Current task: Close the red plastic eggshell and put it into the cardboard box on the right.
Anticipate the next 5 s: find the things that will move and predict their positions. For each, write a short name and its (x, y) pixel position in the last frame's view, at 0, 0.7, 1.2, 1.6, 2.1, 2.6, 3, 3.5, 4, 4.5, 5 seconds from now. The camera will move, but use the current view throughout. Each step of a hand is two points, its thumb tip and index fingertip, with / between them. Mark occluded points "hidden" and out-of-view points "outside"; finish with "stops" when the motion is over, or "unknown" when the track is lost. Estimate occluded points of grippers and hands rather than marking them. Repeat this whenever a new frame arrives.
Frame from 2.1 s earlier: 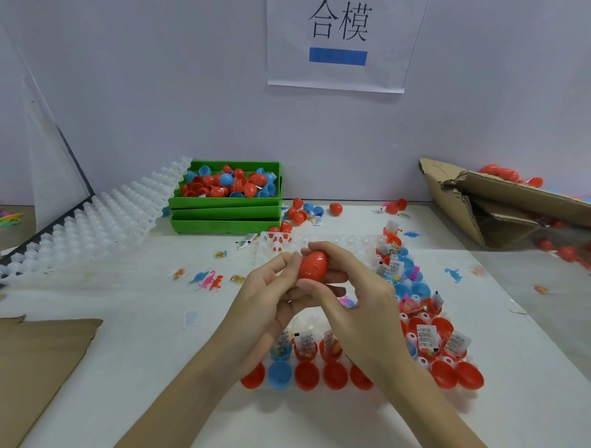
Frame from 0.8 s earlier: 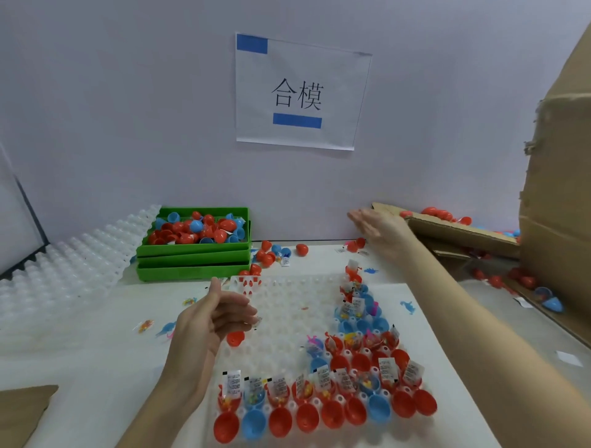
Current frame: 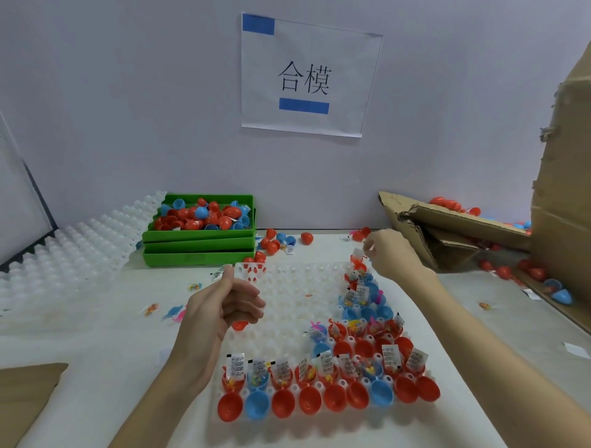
red plastic eggshell: (358, 262) (358, 255) (282, 310) (277, 306) (286, 289) (276, 288) (275, 285) (275, 287) (274, 286) (279, 286) (270, 285)
left hand: (227, 267)/(258, 294) (231, 270)/(256, 295) (276, 298)/(280, 290) (270, 292)/(269, 290) (277, 301)/(277, 295) (272, 298)/(273, 288) (274, 293)/(273, 282) (271, 295)/(272, 272) (269, 289)/(269, 270) (285, 301)/(276, 272) (278, 297)/(272, 262)
right hand: (370, 252)/(366, 244) (368, 250)/(370, 249) (289, 306)/(285, 304) (289, 300)/(285, 306) (294, 286)/(281, 271) (279, 299)/(277, 279) (280, 295)/(281, 276) (277, 297)/(284, 279) (275, 296)/(282, 274) (276, 304)/(283, 277) (280, 292)/(272, 274)

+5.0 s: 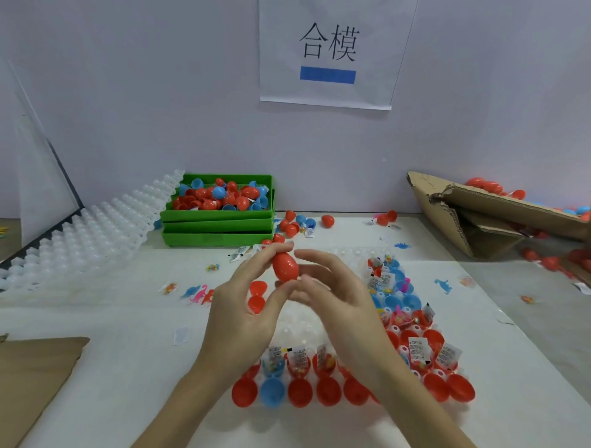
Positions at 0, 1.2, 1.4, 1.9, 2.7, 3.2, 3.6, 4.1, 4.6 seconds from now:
red plastic eggshell: (285, 268) (291, 276) (292, 277) (288, 279) (294, 273) (297, 275) (290, 278) (288, 275) (289, 272)
left hand: (295, 282)/(289, 243) (290, 276)/(297, 249) (292, 274)/(298, 254) (283, 268)/(288, 259) (296, 285)/(295, 252) (304, 291)/(301, 254) (302, 290)/(296, 257) (300, 287)/(296, 253) (303, 285)/(299, 250)
right hand: (298, 276)/(290, 256) (300, 267)/(268, 272) (301, 265)/(271, 272) (299, 274)/(293, 270) (304, 269)/(306, 270) (309, 270)/(309, 275) (304, 267)/(276, 275) (296, 278)/(268, 276) (298, 276)/(271, 274)

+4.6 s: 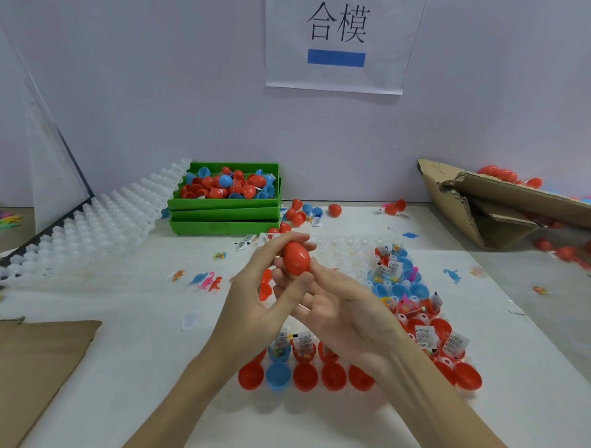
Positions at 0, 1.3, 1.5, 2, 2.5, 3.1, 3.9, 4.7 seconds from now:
red plastic eggshell: (382, 254) (382, 254) (382, 254) (386, 253) (369, 234) (295, 274) (294, 262) (287, 260)
left hand: (309, 271)/(305, 237) (259, 243)/(280, 257) (261, 243)/(281, 266) (259, 241)/(282, 269) (284, 263)/(287, 264) (303, 272)/(296, 256) (296, 266)/(295, 244) (301, 271)/(287, 243)
right hand: (304, 262)/(277, 260) (399, 207)/(395, 206) (393, 237)/(382, 237) (379, 247)/(380, 241) (369, 220)/(370, 217) (308, 247)/(306, 257) (305, 260)/(308, 255) (307, 263)/(304, 246)

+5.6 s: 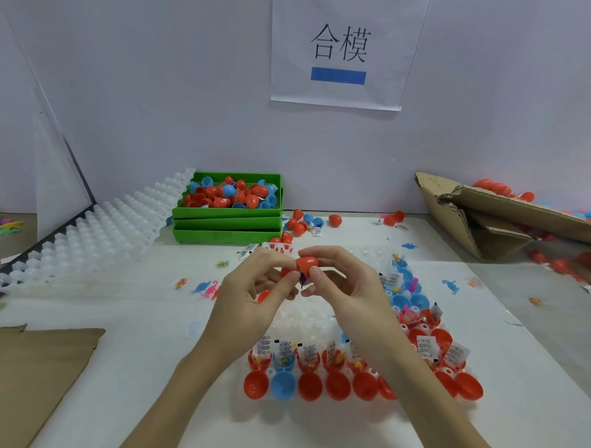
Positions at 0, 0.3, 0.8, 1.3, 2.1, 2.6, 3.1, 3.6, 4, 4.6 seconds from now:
left hand: (294, 272)/(300, 264) (292, 271)/(286, 256) (298, 277)/(300, 265) (298, 294)/(300, 267) (284, 270)/(291, 250) (298, 277)/(294, 256) (299, 280)/(287, 253) (297, 291)/(295, 263) (303, 287)/(299, 257) (304, 278)/(304, 252)
right hand: (310, 267)/(302, 256) (303, 271)/(301, 254) (312, 266)/(306, 257) (312, 267)/(305, 261) (303, 272)/(300, 259) (311, 267)/(304, 259) (307, 266)/(300, 255) (289, 281)/(291, 274) (296, 281)/(290, 263) (304, 269)/(274, 266)

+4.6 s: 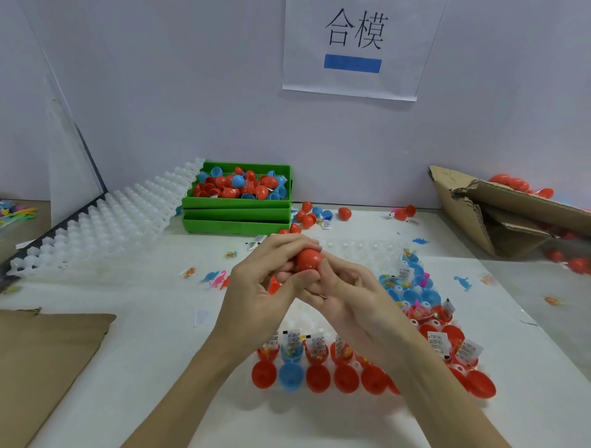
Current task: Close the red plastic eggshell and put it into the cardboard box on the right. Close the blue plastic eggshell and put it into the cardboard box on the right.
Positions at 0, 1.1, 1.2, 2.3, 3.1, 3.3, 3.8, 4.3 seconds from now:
red plastic eggshell: (309, 260) (264, 161) (284, 177) hidden hidden hidden hidden hidden
blue plastic eggshell: (410, 257) (410, 257) (410, 257) (410, 257) (410, 259) (411, 259) (416, 252) (329, 283)
left hand: (314, 269)/(315, 244) (267, 162)/(264, 159) (286, 182)/(285, 171) (269, 255)/(276, 256) (270, 252)/(280, 257) (269, 252)/(280, 258) (271, 252)/(280, 256) (317, 267)/(322, 254)
right hand: (315, 260)/(284, 256) (369, 244)/(347, 235) (368, 244)/(346, 234) (409, 217)/(400, 216) (416, 262)/(414, 257) (416, 264)/(412, 259) (422, 250)/(418, 245) (334, 274)/(322, 268)

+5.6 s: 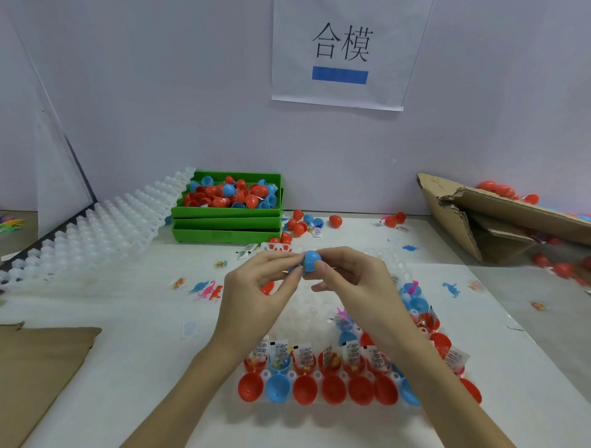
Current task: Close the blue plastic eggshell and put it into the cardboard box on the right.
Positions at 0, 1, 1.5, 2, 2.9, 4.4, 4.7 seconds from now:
left hand: (297, 271)/(302, 249) (294, 265)/(295, 242) (299, 272)/(299, 243) (305, 279)/(305, 237) (310, 272)/(311, 253) (312, 282)/(312, 246) (306, 285)/(309, 249)
right hand: (315, 263)/(310, 255) (313, 263)/(306, 252) (315, 261)/(307, 252) (306, 270)/(305, 262) (311, 252)/(280, 261) (301, 258)/(288, 255) (306, 264)/(290, 264)

